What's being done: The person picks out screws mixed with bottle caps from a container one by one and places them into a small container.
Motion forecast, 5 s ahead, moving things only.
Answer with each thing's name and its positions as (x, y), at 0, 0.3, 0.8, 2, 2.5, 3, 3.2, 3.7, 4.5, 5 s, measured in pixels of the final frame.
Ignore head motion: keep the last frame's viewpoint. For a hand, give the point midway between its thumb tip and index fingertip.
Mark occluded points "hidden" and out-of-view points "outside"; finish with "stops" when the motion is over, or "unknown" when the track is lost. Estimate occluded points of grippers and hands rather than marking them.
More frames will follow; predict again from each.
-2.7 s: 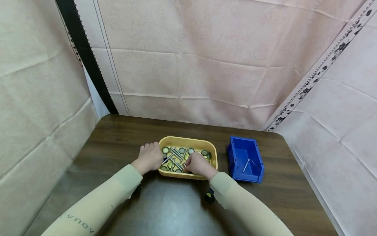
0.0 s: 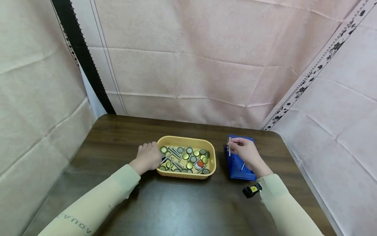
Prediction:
silver screw: (229, 146) (238, 148) (238, 155) (238, 162) (242, 163) stops
right hand: (227, 142) (236, 144) (236, 152) (237, 156) (233, 141) (204, 149) (198, 157) (199, 159) (196, 160) (196, 161)

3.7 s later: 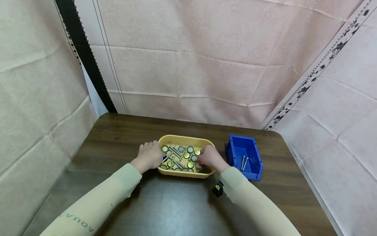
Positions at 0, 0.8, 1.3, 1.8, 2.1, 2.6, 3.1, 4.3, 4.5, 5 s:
silver screw: (196, 163) hidden hidden (197, 152) (196, 147) (201, 144) (215, 142) (237, 155) (237, 156) (238, 159)
right hand: (200, 158) (197, 159) (197, 160) (196, 153) (195, 148) (198, 143) (213, 140) (237, 152) (237, 152) (238, 147)

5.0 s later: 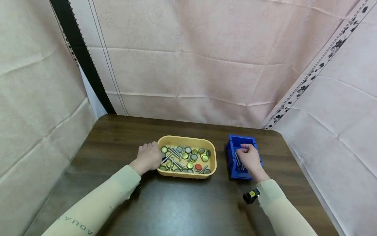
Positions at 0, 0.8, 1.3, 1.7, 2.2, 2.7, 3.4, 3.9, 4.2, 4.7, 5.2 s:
silver screw: (181, 155) (181, 155) (181, 155) (181, 155) (181, 155) (181, 156) (183, 153) (186, 151) (188, 150) (193, 149) (204, 146)
right hand: (237, 147) (195, 144) (183, 147) (183, 149) (181, 151) (181, 153) (183, 151) (185, 149) (185, 148) (191, 146) (201, 144)

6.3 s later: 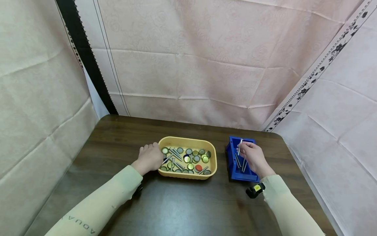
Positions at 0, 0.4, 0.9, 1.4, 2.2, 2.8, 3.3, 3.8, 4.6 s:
silver screw: (240, 147) (240, 154) (239, 159) stops
silver screw: (175, 154) (175, 154) (175, 154) (175, 154) (175, 154) (173, 154) (175, 153) (182, 150) (195, 145)
right hand: (239, 144) (239, 151) (239, 151) (218, 139) (176, 155) (177, 155) (178, 157) (182, 155) (193, 146)

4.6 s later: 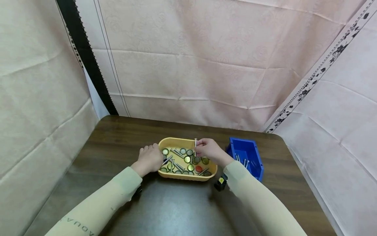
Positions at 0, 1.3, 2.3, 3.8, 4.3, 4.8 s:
silver screw: (196, 146) (209, 147) (235, 146) (238, 157) (237, 160) (239, 161)
right hand: (193, 147) (207, 146) (233, 146) (236, 156) (237, 156) (228, 141)

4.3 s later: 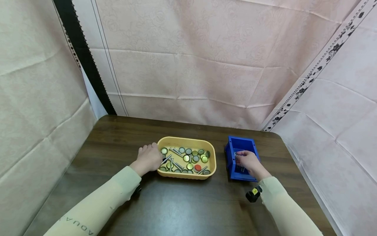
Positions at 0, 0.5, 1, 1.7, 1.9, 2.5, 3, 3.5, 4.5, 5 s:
silver screw: (191, 159) (191, 159) (191, 159) (191, 159) (189, 159) hidden hidden hidden (189, 150) (198, 146)
right hand: (235, 155) (226, 139) (191, 152) (191, 155) (190, 155) (186, 158) (186, 159) (187, 158) (186, 149) (196, 143)

